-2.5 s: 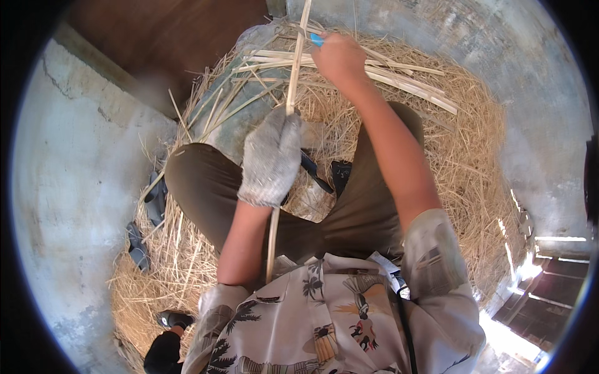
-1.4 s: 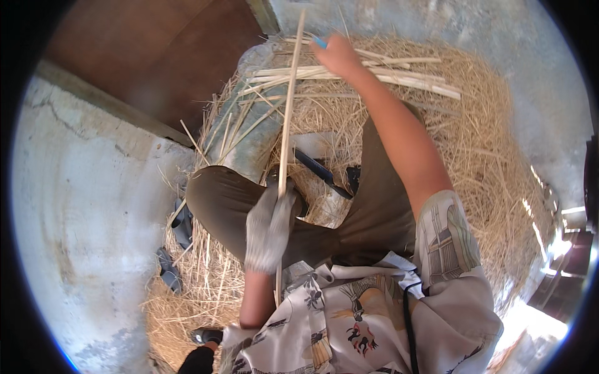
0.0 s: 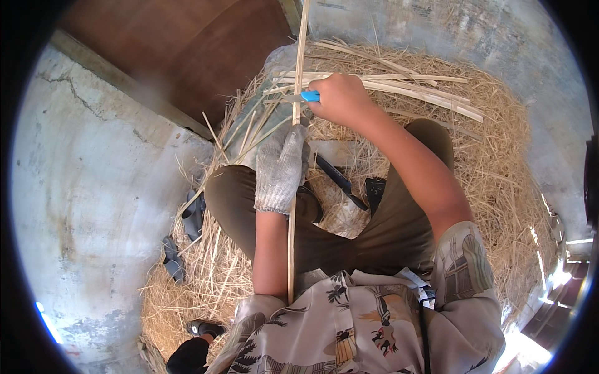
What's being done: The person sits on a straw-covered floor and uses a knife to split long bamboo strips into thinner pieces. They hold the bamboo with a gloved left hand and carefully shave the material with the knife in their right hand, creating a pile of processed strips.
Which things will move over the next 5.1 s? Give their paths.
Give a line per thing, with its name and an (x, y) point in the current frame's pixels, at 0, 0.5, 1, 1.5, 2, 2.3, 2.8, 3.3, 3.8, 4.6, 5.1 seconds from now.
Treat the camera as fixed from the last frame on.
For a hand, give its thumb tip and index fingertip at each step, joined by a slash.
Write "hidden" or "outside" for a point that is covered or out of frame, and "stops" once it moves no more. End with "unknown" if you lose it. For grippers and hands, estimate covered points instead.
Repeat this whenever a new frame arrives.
long bamboo strip: (297, 114) (297, 119) (330, 133) (308, 137) (328, 136) (330, 140) (362, 150) (314, 146) (355, 160) (323, 158) (319, 172)
blue utility knife: (311, 96) (310, 88) (388, 38) (325, 82) (348, 58) (353, 52) (400, 37) (340, 63) (395, 35) (350, 49) (428, 46)
left hand: (299, 129)/(307, 129) (300, 133)/(303, 140) (332, 159)/(330, 154) (306, 151)/(315, 155) (329, 159)/(334, 163) (329, 161)/(332, 163) (346, 211)/(345, 216) (309, 206)/(316, 206) (323, 261)/(322, 257) (300, 255)/(313, 263) (300, 269)/(308, 277)
right hand: (314, 101)/(319, 99) (322, 90)/(324, 91) (381, 44)/(388, 53) (324, 88)/(326, 84) (359, 65)/(359, 64) (362, 60)/(364, 61) (396, 49)/(398, 53) (339, 67)/(339, 61) (396, 49)/(397, 51) (357, 58)/(356, 57) (414, 49)/(415, 56)

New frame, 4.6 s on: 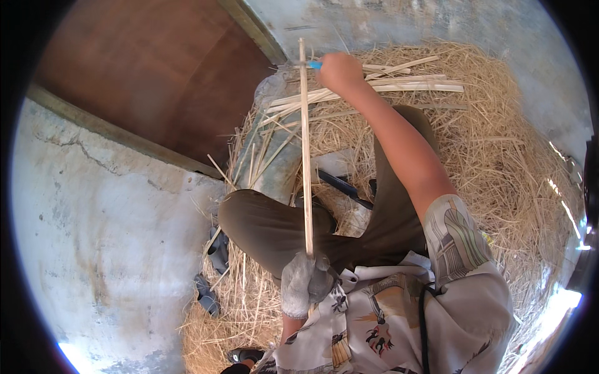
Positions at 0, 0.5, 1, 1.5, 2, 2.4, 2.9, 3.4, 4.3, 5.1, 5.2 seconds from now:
long bamboo strip: (307, 168) (311, 182) (302, 126) (290, 138) (321, 148) (335, 151) (358, 148) (339, 155) (346, 169) (345, 127) (346, 138)
blue utility knife: (314, 65) (386, 38) (318, 72) (303, 96) (344, 56) (362, 37) (393, 32) (353, 46) (361, 43) (359, 61) (364, 60)
left hand: (304, 257)/(320, 264) (312, 273)/(322, 280) (306, 137)/(315, 145) (295, 144)/(298, 158) (327, 159)/(322, 166) (341, 168)/(336, 175) (353, 185)/(348, 196) (341, 181)/(335, 191) (346, 221)/(340, 226) (350, 139)/(349, 144) (355, 149)/(355, 143)
right hand: (323, 72)/(323, 72) (375, 46)/(378, 52) (312, 79)/(319, 81) (308, 105)/(314, 102) (346, 62)/(354, 59) (360, 48)/(368, 51) (383, 41)/(387, 47) (346, 52)/(355, 56) (357, 50)/(364, 53) (343, 35)/(337, 52) (349, 37)/(346, 52)

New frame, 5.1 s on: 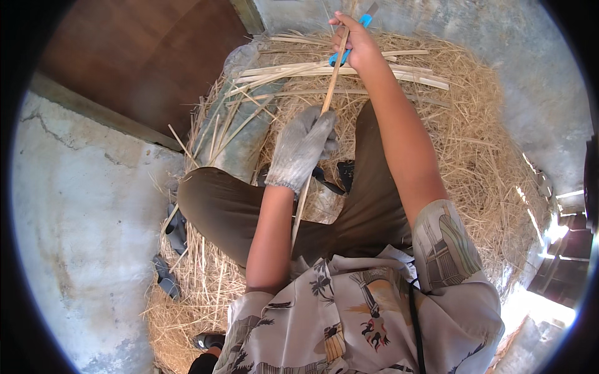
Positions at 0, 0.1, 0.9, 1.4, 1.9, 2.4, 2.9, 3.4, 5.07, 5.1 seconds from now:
long bamboo strip: (327, 105) (326, 117) (288, 104) (267, 107) (259, 110) (268, 108) (270, 113) (251, 114) (260, 107) (261, 106)
blue utility knife: (353, 38) (356, 39) (310, 48) (287, 83) (274, 84) (286, 86) (288, 87) (267, 93) (277, 81) (278, 80)
left hand: (334, 119)/(331, 124) (338, 130)/(335, 124) (294, 113)/(304, 110) (274, 112)/(288, 116) (265, 115)/(262, 117) (274, 115)/(286, 124) (277, 121)/(276, 121) (258, 119)/(254, 115) (262, 118)/(275, 122) (262, 118)/(274, 122)
right hand: (342, 9)/(330, 25) (346, 13)/(338, 27) (295, 54)/(307, 51) (277, 90)/(277, 83) (273, 84)/(276, 82) (276, 97)/(278, 89) (279, 94)/(276, 88) (271, 99)/(270, 93) (276, 86)/(274, 80) (276, 86)/(275, 79)

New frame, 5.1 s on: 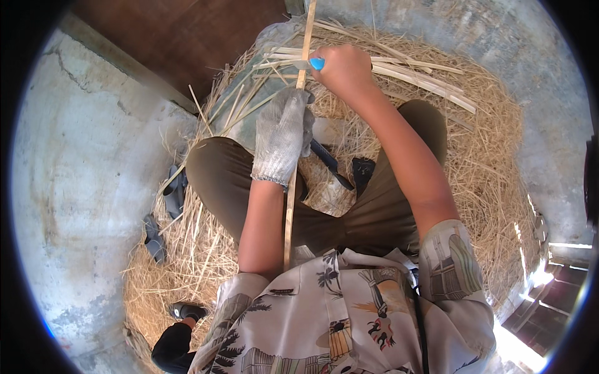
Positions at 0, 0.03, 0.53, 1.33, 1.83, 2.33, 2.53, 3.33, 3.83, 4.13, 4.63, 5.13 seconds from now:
long bamboo strip: (300, 84) (301, 84) (349, 104) (325, 95) (331, 99) (371, 128) (381, 138) (345, 138) (358, 153) (323, 129) (326, 97) (310, 90)
blue utility knife: (317, 64) (318, 63) (388, 30) (355, 39) (364, 33) (421, 24) (435, 29) (403, 31) (428, 32) (370, 36) (360, 51) (335, 54)
left hand: (301, 95)/(311, 103) (301, 95)/(311, 103) (349, 119)/(353, 128) (327, 111)/(325, 119) (332, 117)/(331, 122) (362, 172)/(359, 159) (354, 204)/(352, 195) (313, 233)/(307, 232) (307, 264)/(310, 252) (319, 164)/(317, 173) (326, 106)/(342, 109) (307, 98)/(322, 98)
right hand: (316, 69)/(315, 62) (316, 68)/(316, 62) (372, 27)/(380, 40) (343, 41)/(348, 38) (355, 33)/(361, 37) (409, 24)/(412, 37) (421, 28)/(422, 40) (386, 29)/(391, 34) (415, 30)/(422, 41) (355, 34)/(364, 40) (345, 25)/(328, 33) (321, 45)/(326, 49)

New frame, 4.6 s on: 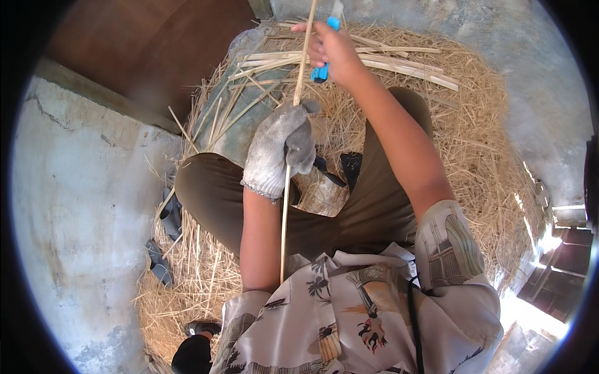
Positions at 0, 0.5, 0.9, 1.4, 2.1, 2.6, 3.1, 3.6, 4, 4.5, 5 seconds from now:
long bamboo strip: (297, 101) (280, 95) (273, 95) (267, 99) (298, 108) (260, 107) (311, 112) (266, 108) (263, 110) (272, 111) (272, 111)
blue utility knife: (327, 47) (302, 54) (288, 74) (279, 76) (325, 34) (274, 81) (341, 21) (279, 79) (275, 85) (286, 56) (286, 53)
left hand: (298, 110)/(316, 110) (278, 104)/(295, 101) (273, 106)/(289, 114) (269, 110)/(278, 120) (299, 119)/(312, 129) (262, 117)/(276, 125) (307, 129)/(319, 139) (266, 119)/(279, 125) (269, 123)/(264, 124) (275, 125)/(274, 127) (278, 128)/(274, 128)
right hand: (307, 22)/(292, 33) (286, 48)/(292, 50) (286, 76)/(294, 74) (281, 81)/(278, 76) (314, 37)/(325, 47) (269, 82)/(278, 82) (329, 21)/(342, 37) (275, 80)/(286, 80) (278, 89)/(277, 85) (289, 62)/(294, 63) (288, 58)/(286, 57)

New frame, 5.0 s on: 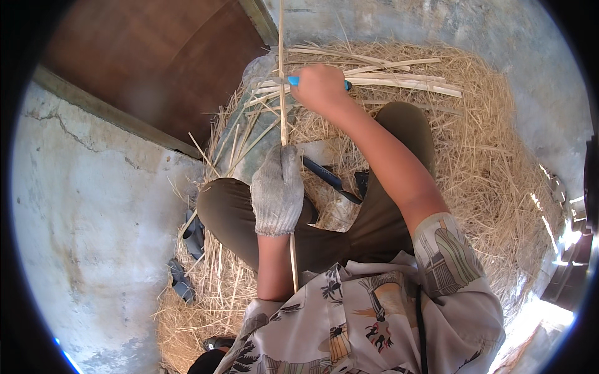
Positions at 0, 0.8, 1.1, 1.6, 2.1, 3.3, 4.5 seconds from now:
long bamboo strip: (285, 136) (331, 152) (329, 161) (292, 161) (308, 175) (345, 112) (285, 117)
blue utility knife: (294, 80) (354, 40) (355, 41) (305, 78) (348, 50) (378, 44) (307, 88)
left hand: (290, 151)/(288, 151) (322, 220)/(319, 219) (317, 254)/(318, 250) (298, 246)/(293, 237) (301, 281)/(303, 278) (343, 127)/(354, 133) (288, 128)/(292, 127)
right hand: (296, 86)/(295, 84) (345, 45)/(353, 56) (347, 48)/(357, 57) (307, 82)/(317, 83) (346, 54)/(354, 62) (365, 15)/(350, 28) (294, 87)/(302, 88)

